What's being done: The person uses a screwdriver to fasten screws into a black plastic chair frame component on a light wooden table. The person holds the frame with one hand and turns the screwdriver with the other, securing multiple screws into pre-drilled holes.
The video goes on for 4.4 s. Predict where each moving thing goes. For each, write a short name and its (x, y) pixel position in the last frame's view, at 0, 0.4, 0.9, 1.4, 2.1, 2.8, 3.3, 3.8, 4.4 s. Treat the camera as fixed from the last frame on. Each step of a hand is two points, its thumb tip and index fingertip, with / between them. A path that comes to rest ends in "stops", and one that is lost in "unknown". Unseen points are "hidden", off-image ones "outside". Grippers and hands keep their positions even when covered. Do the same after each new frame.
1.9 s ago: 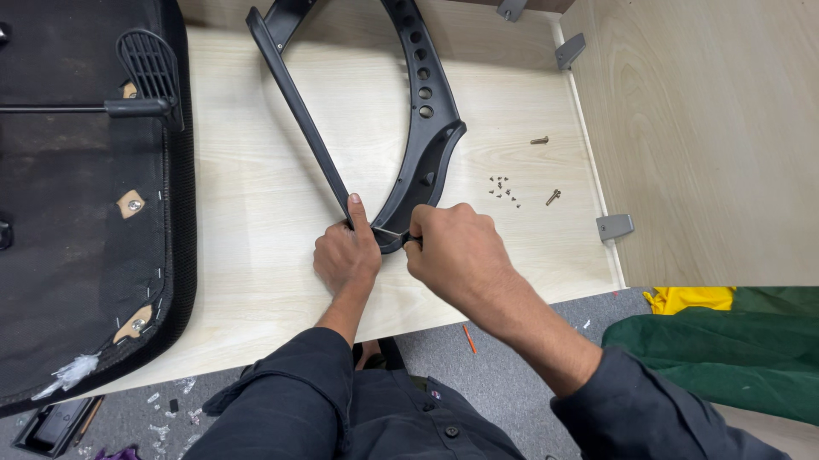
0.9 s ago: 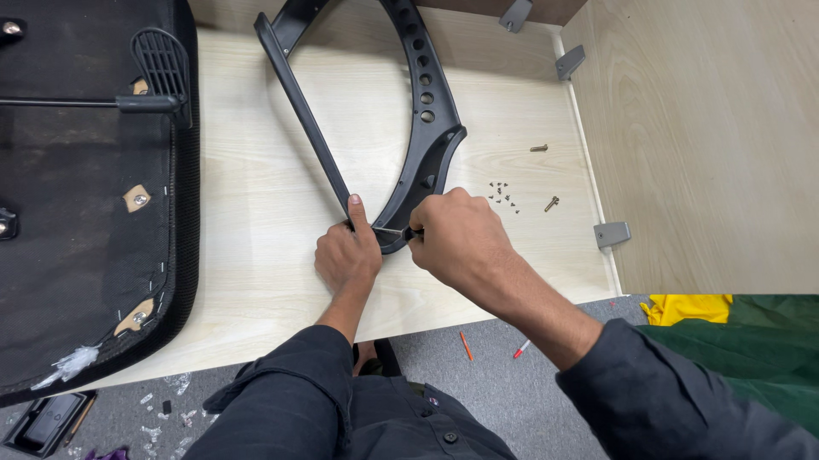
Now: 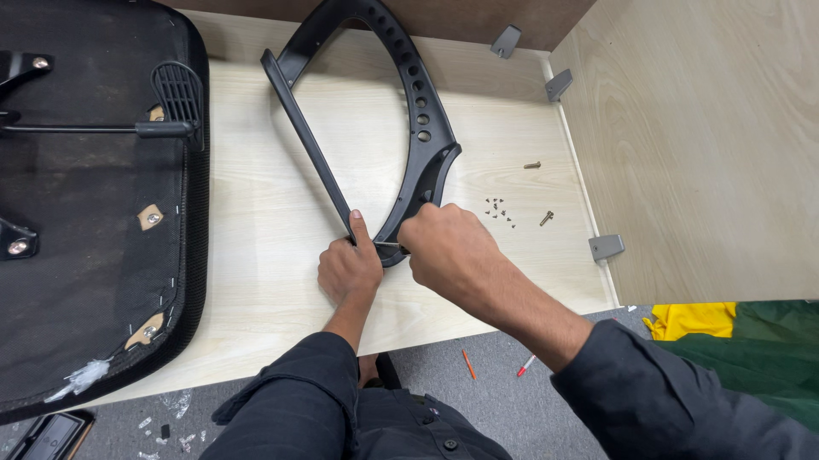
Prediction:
black plastic chair armrest frame: (424, 152) (423, 149) (423, 150) (436, 164) (438, 165) (429, 162) stops
black-handled screwdriver: (401, 245) (408, 248) (440, 246) (503, 231) (509, 249) (457, 238) (458, 236) (455, 236) (450, 239)
small screw: hidden hidden hidden hidden (497, 210) (415, 183) (412, 184) (415, 188) (412, 196)
left hand: (358, 212)/(371, 263) (356, 210)/(371, 256) (368, 230)/(372, 261) (373, 243)/(363, 279) (420, 227)/(415, 231) (411, 183)/(420, 181) (402, 172)/(409, 175) (409, 181)/(415, 182) (409, 187)/(415, 189)
right hand: (427, 246)/(430, 258) (430, 258)/(425, 254) (454, 266)/(459, 249) (507, 255)/(518, 238) (512, 271)/(521, 255) (470, 268)/(472, 245) (470, 264)/(474, 241) (463, 263)/(469, 239) (459, 262)/(462, 245)

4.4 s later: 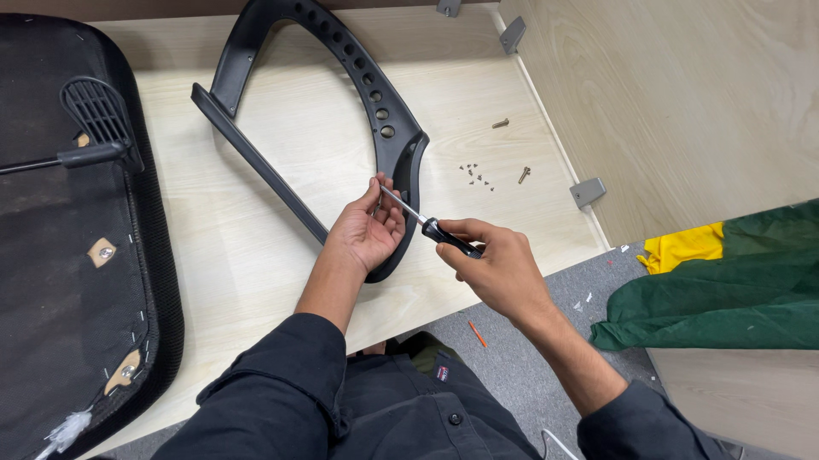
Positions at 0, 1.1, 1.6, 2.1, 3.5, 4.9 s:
black-handled screwdriver: (429, 226) (427, 232) (445, 201) (422, 218) (414, 206) (407, 198)
small screw: (381, 187) (379, 186) (395, 176) (376, 206) (378, 209) (374, 215)
left hand: (377, 177)/(383, 177) (381, 183)/(392, 183) (365, 178)/(385, 198) (372, 210)/(373, 198) (384, 219)/(375, 205) (378, 225)/(375, 215)
right hand: (442, 250)/(443, 229) (438, 257)/(442, 236) (464, 223)/(472, 202) (444, 233)/(442, 213) (443, 228)/(428, 199) (423, 199)/(419, 184)

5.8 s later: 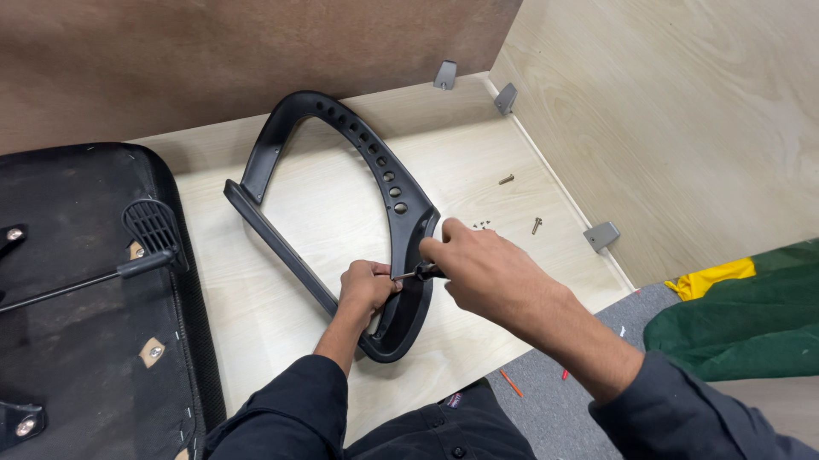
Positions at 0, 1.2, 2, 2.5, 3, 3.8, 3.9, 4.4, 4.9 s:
right hand: (449, 275)/(433, 259) (449, 280)/(454, 274) (441, 280)/(445, 269) (429, 273)/(435, 263) (441, 260)/(429, 261) (464, 268)/(442, 266) (455, 264)/(444, 269) (445, 278)/(444, 273) (434, 266)/(438, 264)

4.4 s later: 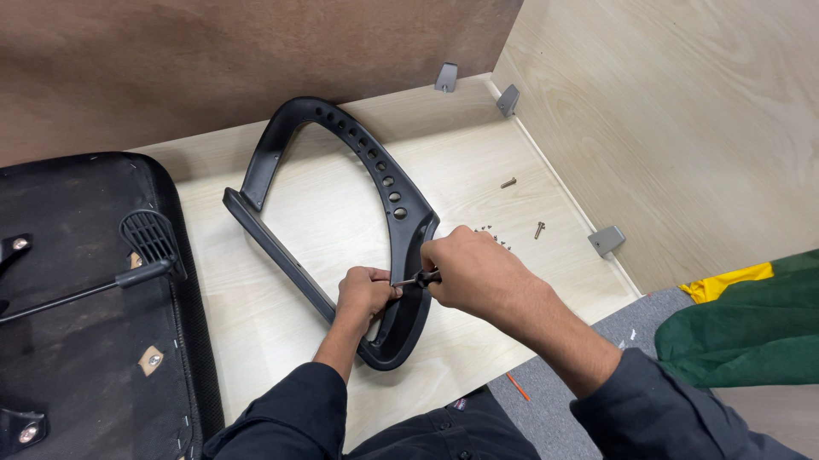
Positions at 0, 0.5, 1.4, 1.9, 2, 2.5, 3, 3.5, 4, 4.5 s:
right hand: (443, 282)/(442, 277) (431, 270)/(436, 268) (441, 286)/(445, 281) (451, 277)/(448, 272) (447, 276)/(442, 271) (458, 281)/(440, 261) (437, 287)/(455, 285) (434, 276)/(436, 278) (454, 297)/(435, 263) (432, 290)/(453, 281)

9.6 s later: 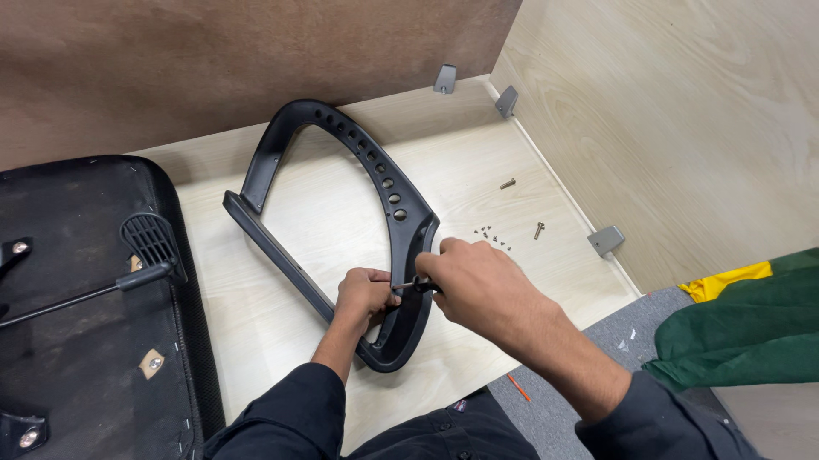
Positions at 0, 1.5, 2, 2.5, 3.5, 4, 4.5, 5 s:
right hand: (440, 293)/(435, 278) (450, 295)/(429, 265) (440, 288)/(452, 276) (442, 281)/(442, 271) (440, 284)/(457, 270) (446, 289)/(437, 278) (459, 287)/(448, 268) (445, 290)/(456, 276)

